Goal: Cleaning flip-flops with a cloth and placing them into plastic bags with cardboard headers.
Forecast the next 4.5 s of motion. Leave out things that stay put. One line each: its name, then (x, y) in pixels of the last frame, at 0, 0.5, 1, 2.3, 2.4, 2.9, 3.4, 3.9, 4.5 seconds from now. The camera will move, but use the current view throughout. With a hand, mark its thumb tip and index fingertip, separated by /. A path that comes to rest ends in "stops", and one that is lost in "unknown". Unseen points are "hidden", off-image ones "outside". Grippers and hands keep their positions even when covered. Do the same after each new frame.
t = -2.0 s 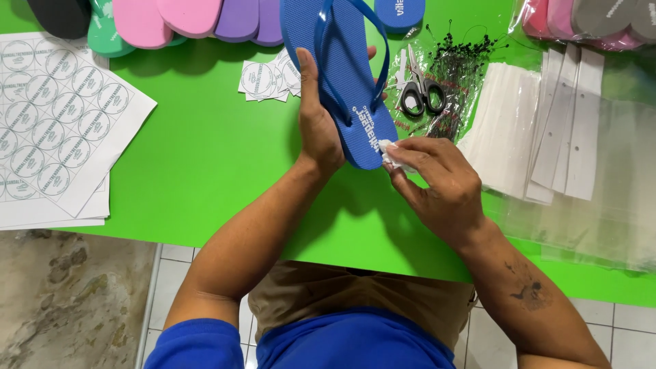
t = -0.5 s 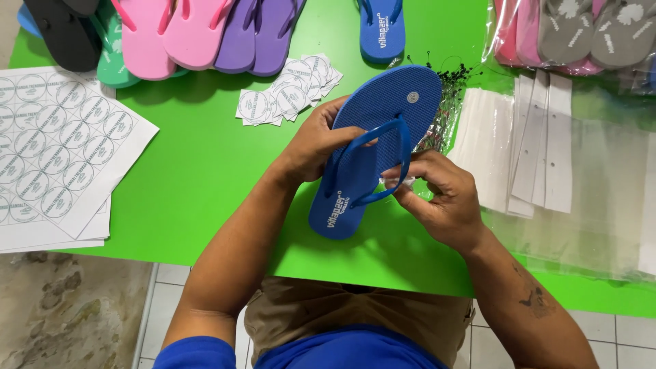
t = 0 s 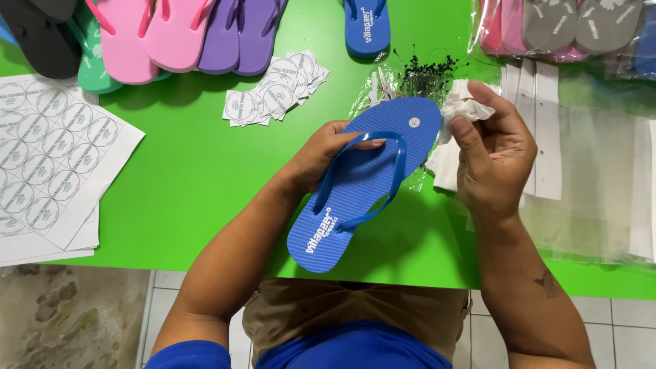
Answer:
blue flip-flop: (363, 180) (362, 168) (344, 142) (375, 231) (373, 226) (369, 196) (363, 155) (337, 118) (310, 100)
crumpled white cloth: (463, 111) (436, 125) (388, 166) (409, 161) (420, 156) (458, 118) (425, 128) (393, 160) (415, 146)
left hand: (386, 140)/(374, 146) (376, 125)/(368, 135) (342, 90)/(336, 108) (410, 204)/(389, 210) (405, 199)/(386, 206) (394, 159)/(373, 167) (362, 110)/(365, 116) (311, 80)/(317, 82) (267, 85)/(266, 74)
right hand: (454, 120)/(467, 94) (423, 133)/(439, 113) (376, 177)/(382, 154) (417, 158)/(398, 156) (427, 158)/(408, 155) (460, 133)/(452, 115) (412, 142)/(428, 121) (387, 171)/(389, 155) (392, 155)/(411, 142)

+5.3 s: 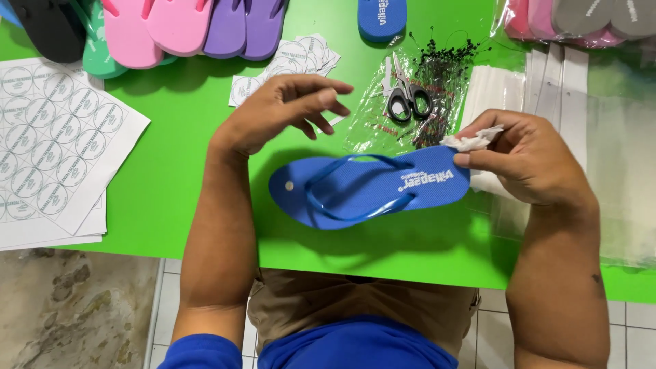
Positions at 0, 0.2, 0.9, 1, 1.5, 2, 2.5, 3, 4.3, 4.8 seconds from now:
blue flip-flop: (369, 189) (357, 194) (362, 191) (362, 185) (368, 167) (366, 154) (351, 118) (317, 88) (416, 162) (416, 149)
crumpled white cloth: (472, 139) (441, 147) (447, 125) (452, 122) (455, 111) (428, 125) (413, 149) (400, 161) hidden hidden
left hand: (336, 101)/(352, 97) (390, 163)/(389, 158) (399, 159)/(403, 157) (396, 150)/(397, 152) (384, 110)/(384, 117) (377, 96)/(373, 104) (329, 62)/(333, 69) (260, 50)/(269, 57) (418, 160)/(423, 142) (415, 146)/(421, 113)
right hand: (459, 162)/(460, 143) (429, 168)/(426, 152) (439, 133)/(435, 124) (443, 131)/(441, 121) (452, 115)/(455, 103) (420, 133)/(430, 115) (405, 158)/(409, 139) (390, 174)/(406, 158) (506, 91)/(498, 131) (458, 104)/(453, 123)

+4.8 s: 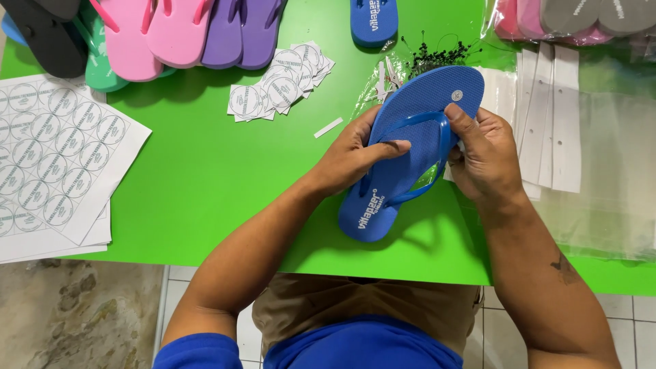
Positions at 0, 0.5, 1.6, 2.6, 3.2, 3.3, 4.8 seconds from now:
blue flip-flop: (410, 150) (359, 101) (351, 106) (314, 102) (295, 134) (302, 137) (298, 139)
blue flip-flop: (374, 16) (374, 16) (374, 16) (374, 16) (374, 16) (374, 16) outside
crumpled white cloth: hidden (424, 159) (422, 163) (416, 173) (412, 174) (413, 174) (416, 178)
left hand: (409, 147)/(413, 115) (321, 79)/(340, 65) (338, 61)/(330, 69) (276, 49)/(274, 29) (278, 71)/(282, 66) (282, 73)/(287, 70) outside
right hand: (448, 105)/(445, 123) (388, 158)/(389, 144) (385, 172)/(382, 167) (384, 173)/(373, 169) (381, 177)/(372, 173) (381, 177)/(373, 174) (382, 174)/(386, 163)

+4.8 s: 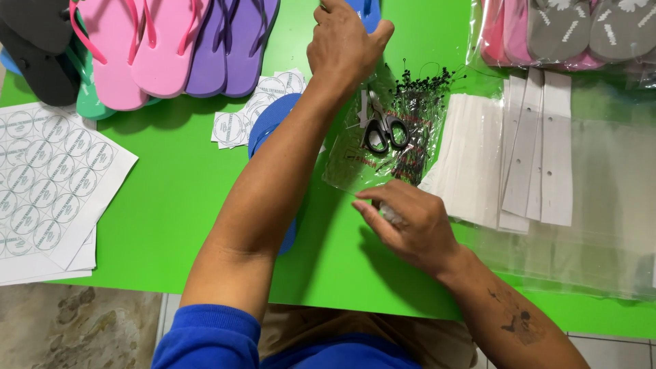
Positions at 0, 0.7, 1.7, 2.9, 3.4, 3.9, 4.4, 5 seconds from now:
blue flip-flop: (364, 10) (432, 102) (359, 158) (380, 189) (380, 186) (352, 161) (328, 149) (348, 161)
crumpled white cloth: (391, 213) (444, 199) (436, 168) (429, 157) (420, 186) (395, 187) (407, 180) (392, 171)
left hand: (385, 23)/(337, 11) (389, 149)/(334, 70) (361, 135)/(362, 131) (392, 167)/(410, 140) (397, 168)/(415, 140) (344, 134)/(367, 125) (322, 128)/(359, 136) (342, 141)/(347, 114)
right hand: (356, 208)/(360, 197) (424, 165)/(419, 160) (439, 165)/(431, 137) (431, 151)/(422, 140) (423, 152)/(407, 168) (404, 167)/(389, 187) (410, 163)/(401, 141) (385, 171)/(393, 160)

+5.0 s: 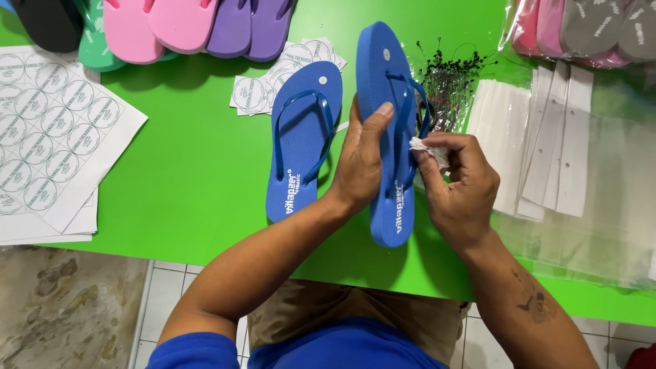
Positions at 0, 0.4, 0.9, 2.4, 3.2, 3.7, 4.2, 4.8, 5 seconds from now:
blue flip-flop: (392, 135) (413, 157) (412, 156) (419, 152) (400, 142) (396, 139) (418, 165) (429, 178) (426, 181)
crumpled white cloth: (428, 151) (458, 145) (484, 127) (454, 143) (412, 184) (464, 146) (452, 156) (483, 121) (492, 126)
left hand: (384, 115)/(385, 89) (422, 134)/(418, 98) (412, 123)/(415, 103) (423, 137)/(418, 84) (388, 104)/(397, 76) (391, 110)/(385, 72) (415, 127)/(434, 104) (454, 161)/(461, 134) (451, 180)/(453, 133)
right hand: (422, 150)/(430, 140) (454, 134)/(466, 132) (475, 122)/(493, 115) (459, 151)/(448, 124) (419, 186)/(413, 175) (464, 154)/(473, 138) (451, 160)/(464, 151) (485, 124)/(498, 103) (472, 124)/(491, 111)

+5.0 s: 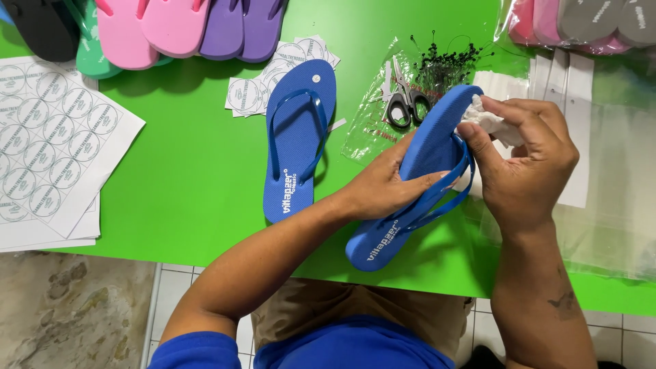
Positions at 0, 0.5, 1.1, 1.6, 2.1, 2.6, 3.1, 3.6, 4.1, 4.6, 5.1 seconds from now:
blue flip-flop: (421, 177) (423, 179) (423, 171) (426, 171) (418, 159) (418, 154) (413, 153) (411, 150) (407, 143) (403, 141) (410, 129)
crumpled white cloth: (486, 119) (480, 123) (487, 109) (508, 106) (488, 113) (466, 130) (471, 116) (452, 132) (502, 128) (425, 126) (430, 129)
left hand: (445, 176)/(448, 128) (443, 179)/(449, 139) (443, 170)/(448, 136) (447, 172)/(449, 143) (411, 118)/(437, 117) (402, 112)/(428, 99) (399, 109)/(426, 100) (393, 105)/(422, 96) (376, 100)/(416, 92) (387, 117)/(406, 95) (386, 113)/(408, 91)
right hand: (465, 118)/(484, 104) (467, 116)/(481, 109) (479, 114)/(495, 102) (497, 104)/(513, 98) (478, 112)/(494, 101) (454, 128)/(470, 111) (446, 135)/(470, 102) (448, 133)/(460, 119) (476, 124)/(503, 114) (424, 130)/(429, 119) (429, 136)/(430, 124)

